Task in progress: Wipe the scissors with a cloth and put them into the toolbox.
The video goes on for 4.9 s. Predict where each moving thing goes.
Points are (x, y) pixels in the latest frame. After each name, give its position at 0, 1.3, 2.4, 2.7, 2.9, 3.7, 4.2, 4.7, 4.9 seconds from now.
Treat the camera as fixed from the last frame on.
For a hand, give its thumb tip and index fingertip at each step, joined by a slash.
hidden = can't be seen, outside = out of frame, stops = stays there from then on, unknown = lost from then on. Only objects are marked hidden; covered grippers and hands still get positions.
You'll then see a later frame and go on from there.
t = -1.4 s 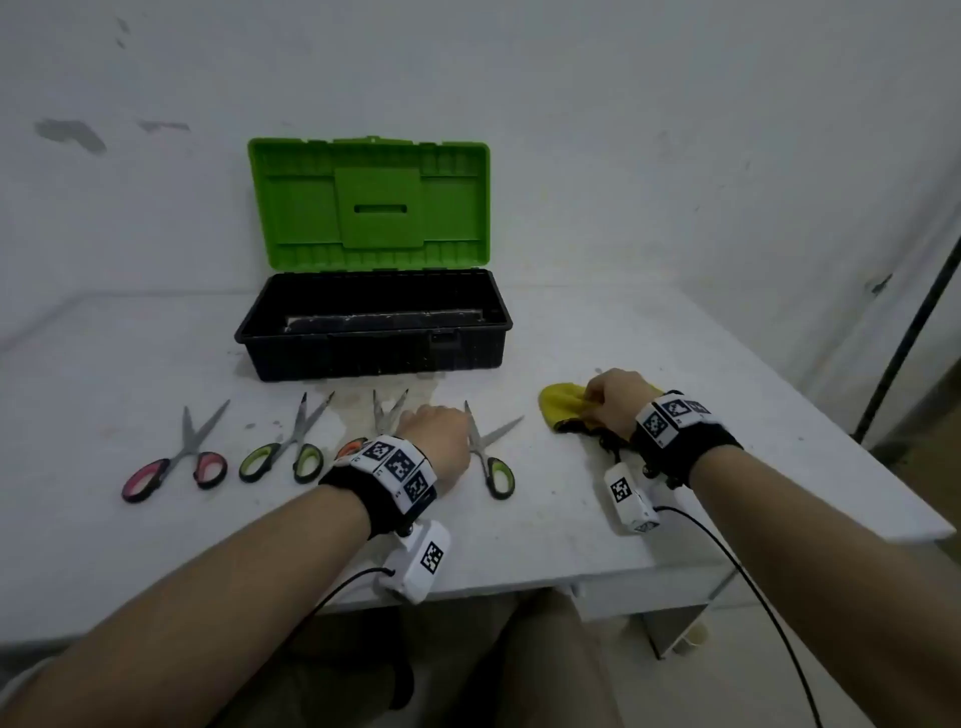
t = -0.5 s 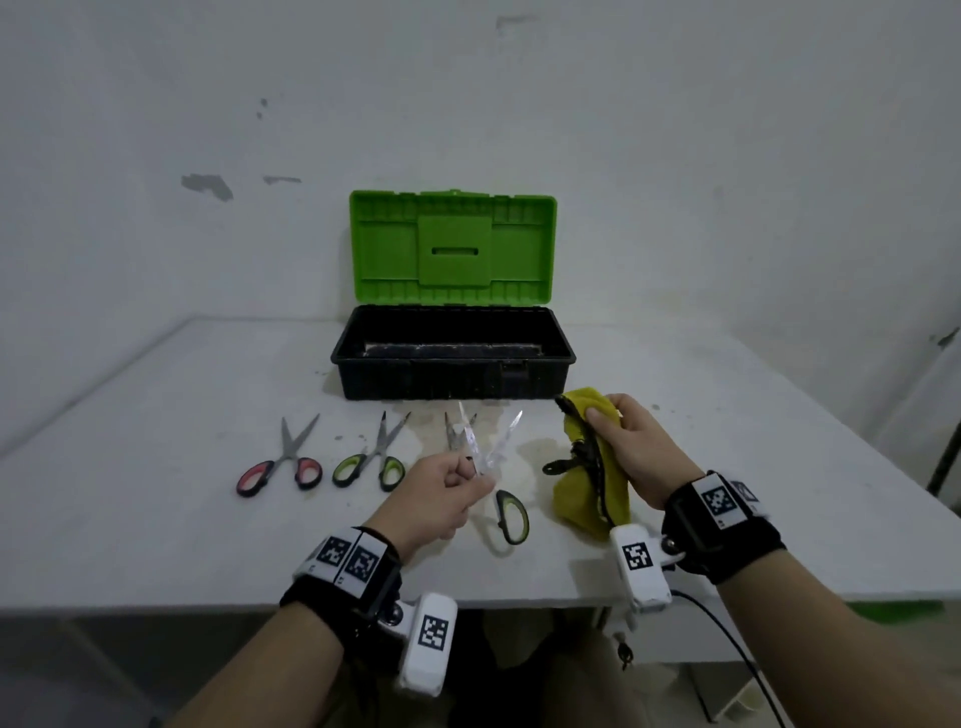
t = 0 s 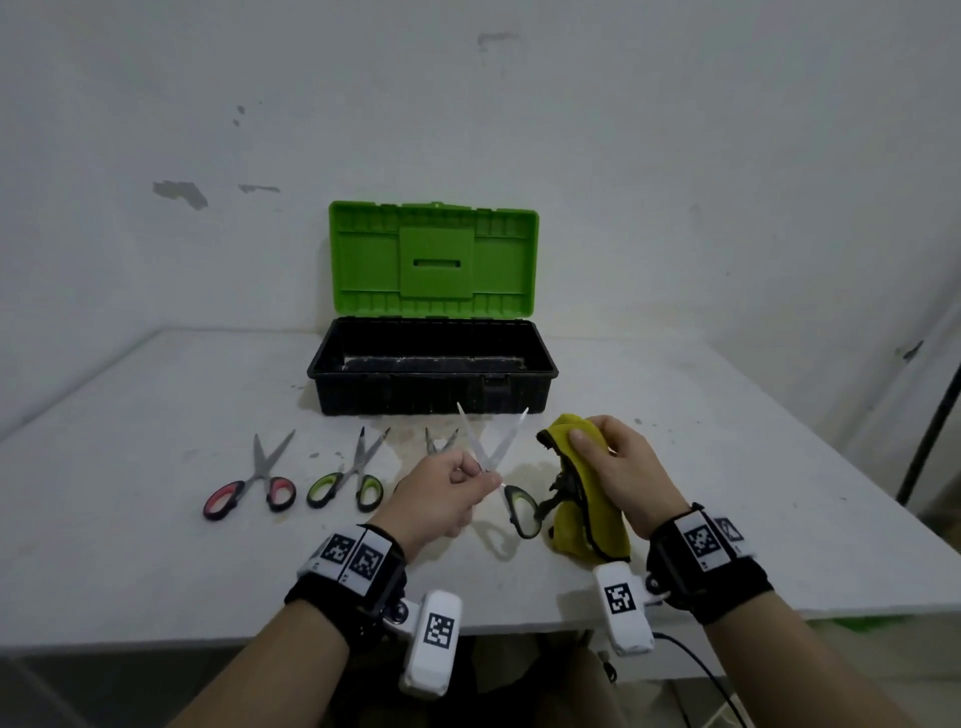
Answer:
green and black scissors: (490, 468) (495, 460) (506, 447) (511, 450) (508, 453) (507, 456) stops
yellow cloth with black trim: (581, 489) (539, 478) (551, 478) (550, 482) (550, 482) (554, 481) (572, 471) (548, 493) (550, 492)
left hand: (497, 474)/(477, 485) (492, 464)/(493, 477) (507, 449)/(507, 459) (509, 454)/(505, 468) (509, 455)/(504, 469) (511, 474)/(501, 473) (508, 478)/(491, 482) (508, 471)/(505, 480) (514, 467)/(503, 479)
right hand: (574, 430)/(572, 435) (516, 439)/(521, 431) (526, 443)/(520, 426) (524, 443)/(522, 433) (526, 452)/(518, 443) (526, 449)/(518, 439) (546, 432)/(542, 440) (522, 463)/(514, 452) (526, 459)/(518, 450)

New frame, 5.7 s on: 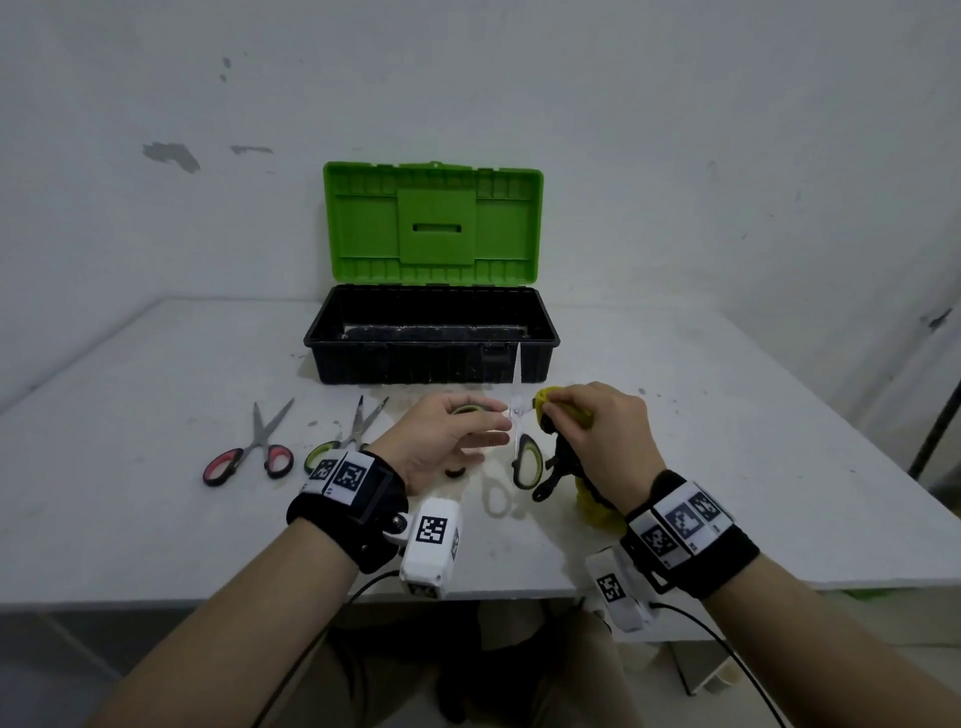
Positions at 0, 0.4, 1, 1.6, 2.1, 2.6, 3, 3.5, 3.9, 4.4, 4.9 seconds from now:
green and black scissors: (515, 414) (516, 406) (501, 405) (487, 400) (505, 406) (509, 411) (510, 406) (513, 415) (511, 412) (506, 414) (502, 415)
yellow cloth with black trim: (569, 455) (566, 450) (560, 455) (568, 456) (542, 445) (542, 451) (576, 427) (587, 434) (543, 462) (565, 434) (564, 438)
left hand: (505, 420)/(506, 412) (509, 410)/(507, 405) (495, 405)/(499, 402) (481, 392)/(487, 407) (499, 395)/(511, 411) (501, 407)/(511, 416) (504, 400)/(506, 407) (500, 404)/(506, 415) (499, 398)/(510, 416) (492, 401)/(501, 415) (488, 402)/(494, 415)
right hand: (550, 407)/(543, 410) (545, 401)/(540, 395) (536, 406)/(531, 400) (547, 406)/(544, 388) (527, 400)/(518, 394) (524, 421)/(517, 407) (562, 393)/(559, 386) (568, 382)/(562, 390) (521, 420)/(515, 421) (554, 393)/(548, 397) (546, 387)/(542, 400)

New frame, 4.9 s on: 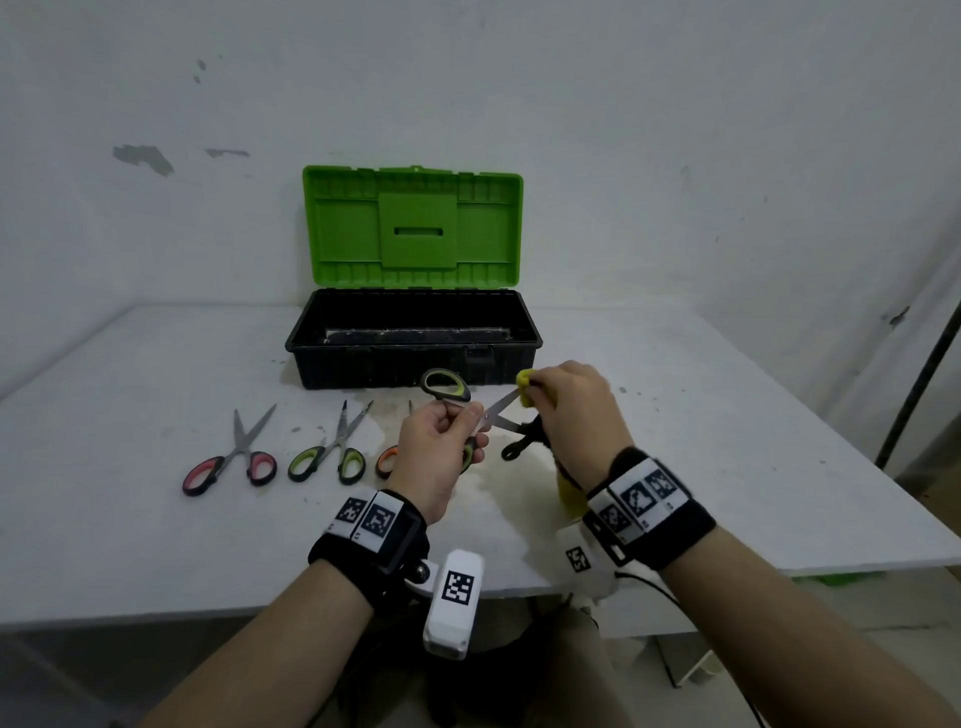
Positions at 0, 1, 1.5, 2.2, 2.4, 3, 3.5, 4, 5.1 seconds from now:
green and black scissors: (488, 416) (492, 415) (480, 432) (471, 431) (464, 421) (470, 432) (469, 430) (461, 425) (470, 426)
yellow cloth with black trim: (550, 437) (539, 442) (565, 439) (491, 466) (514, 472) (496, 470) (529, 461) (520, 475) (560, 451)
left hand: (474, 404)/(480, 416) (476, 403)/(484, 416) (462, 398)/(467, 419) (429, 391)/(454, 421) (411, 387)/(433, 411) (428, 390)/(449, 415) (422, 392)/(443, 415) (411, 389)/(435, 415) (460, 423)/(467, 425)
right hand: (531, 388)/(527, 400) (527, 399)/(520, 404) (553, 377)/(547, 379) (474, 423)/(468, 428) (487, 427)/(478, 428) (477, 429)/(469, 429) (511, 413)/(500, 415) (494, 430)/(485, 433) (544, 393)/(537, 400)

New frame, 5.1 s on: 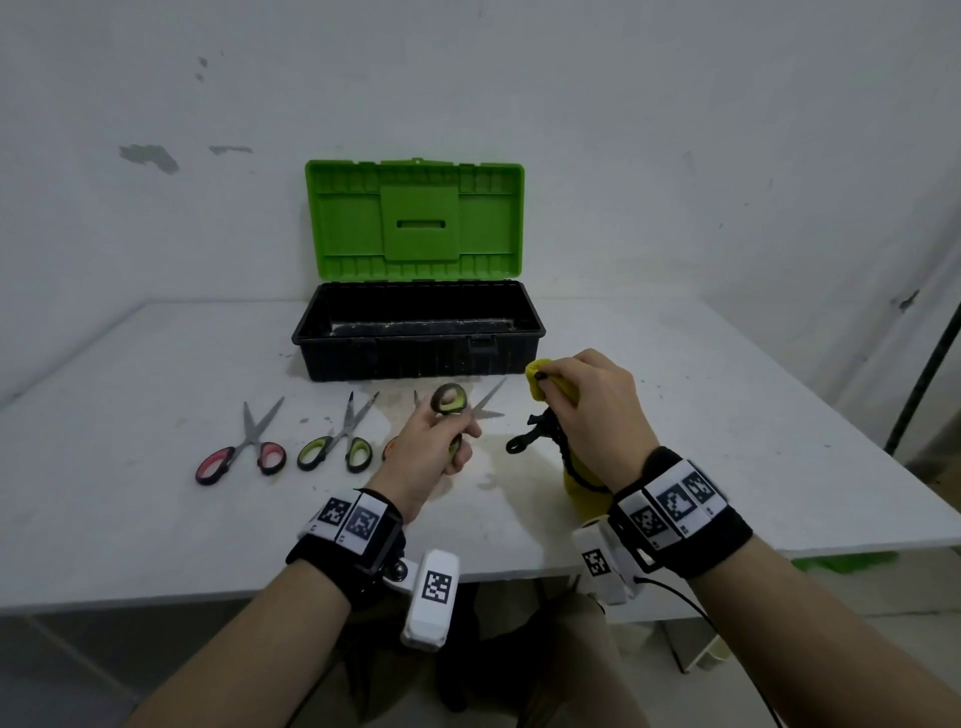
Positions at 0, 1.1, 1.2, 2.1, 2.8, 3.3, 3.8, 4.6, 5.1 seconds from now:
green and black scissors: (473, 413) (496, 428) (499, 429) (506, 430) (512, 431) (502, 438) (503, 446) (503, 449) (505, 455)
yellow cloth with black trim: (562, 435) (536, 459) (538, 460) (537, 467) (545, 469) (581, 434) (580, 437) (575, 449) (571, 453)
left hand: (463, 410)/(470, 412) (498, 436)/(489, 442) (501, 432)/(493, 443) (513, 433)/(503, 447) (511, 432)/(505, 445) (505, 440)/(497, 454) (505, 445)/(495, 458) (504, 450)/(498, 462) (503, 461)/(499, 467)
right hand: (546, 379)/(539, 386) (512, 428)/(510, 422) (515, 425)/(511, 418) (514, 429)/(510, 422) (525, 429)/(517, 421) (565, 385)/(559, 390) (564, 384)/(559, 391) (556, 400)/(553, 406) (552, 405)/(546, 415)

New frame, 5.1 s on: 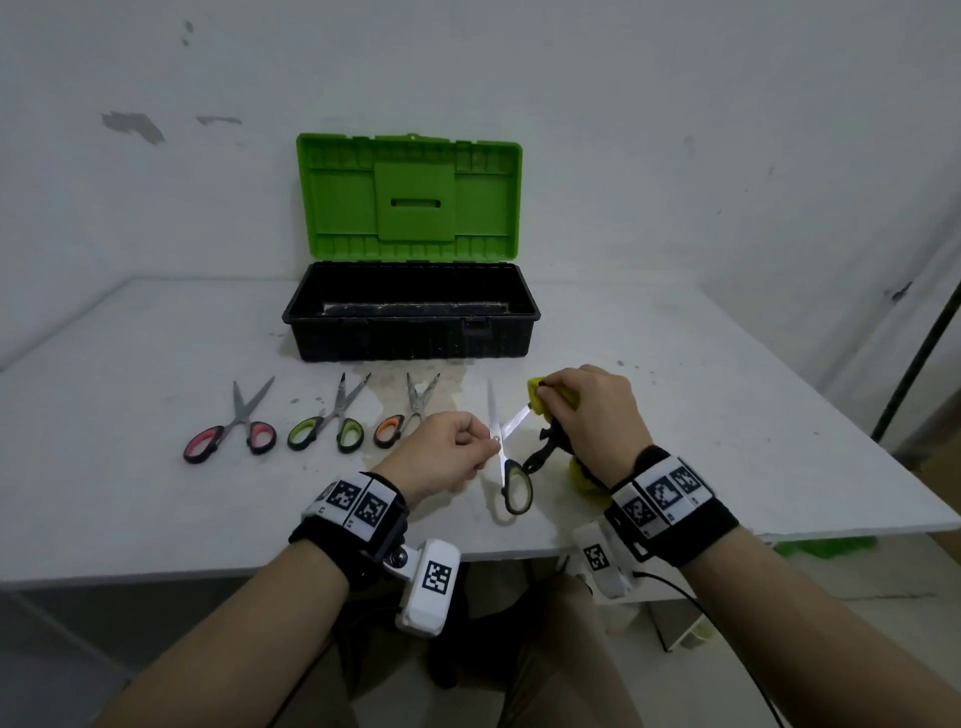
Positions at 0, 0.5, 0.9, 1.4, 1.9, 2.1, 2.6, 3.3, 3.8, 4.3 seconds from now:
green and black scissors: (497, 437) (505, 420) (494, 407) (491, 411) (494, 408) (494, 417) (482, 403) (490, 405) (487, 405) (485, 415)
yellow cloth with black trim: (563, 435) (552, 447) (538, 448) (533, 446) (525, 445) (555, 434) (518, 446) (524, 447) (538, 430) (568, 420)
left hand: (495, 443)/(491, 449) (494, 426)/(482, 411) (485, 400)/(484, 400) (484, 407)/(486, 405) (490, 404)/(493, 401) (486, 405)/(488, 406) (474, 384)/(483, 409) (482, 392)/(490, 426) (478, 389)/(478, 416) (475, 399)/(477, 427)
right hand: (545, 387)/(539, 398) (532, 399)/(526, 397) (518, 404)/(511, 401) (507, 400)/(502, 392) (501, 411)/(498, 401) (530, 383)/(525, 388) (494, 404)/(490, 401) (496, 400)/(489, 402) (517, 387)/(509, 387) (544, 363)/(541, 379)

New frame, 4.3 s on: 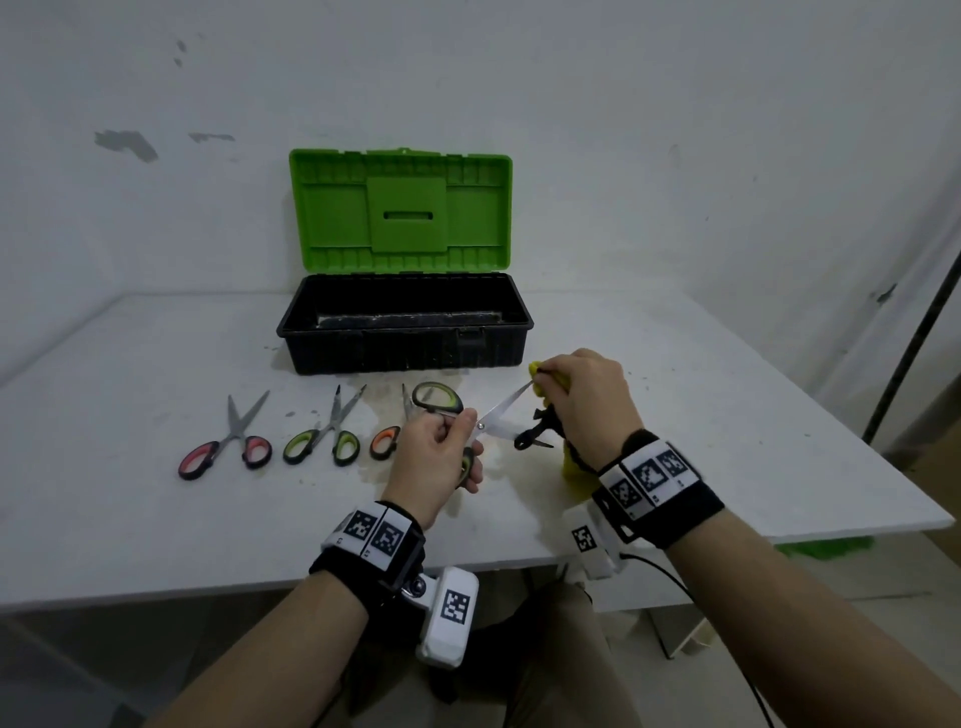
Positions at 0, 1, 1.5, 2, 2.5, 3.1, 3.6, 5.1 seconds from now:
green and black scissors: (480, 425) (473, 429) (475, 423) (474, 424) (474, 419) (451, 396) (474, 380) (504, 353)
yellow cloth with black trim: (563, 428) (492, 467) (502, 489) (519, 459) (529, 460) (570, 443) (564, 432) (561, 451)
left hand: (470, 409)/(472, 437) (442, 396)/(457, 443) (436, 387)/(453, 429) (432, 387)/(451, 419) (430, 388)/(449, 421) (405, 371)/(427, 404) (424, 363)/(450, 393) (496, 392)/(497, 401)
right hand: (538, 373)/(535, 388) (471, 423)/(468, 430) (478, 449)/(473, 451) (498, 412)/(493, 412) (508, 415)/(505, 421) (552, 387)/(549, 394) (549, 382)/(561, 388) (514, 376)/(535, 378)

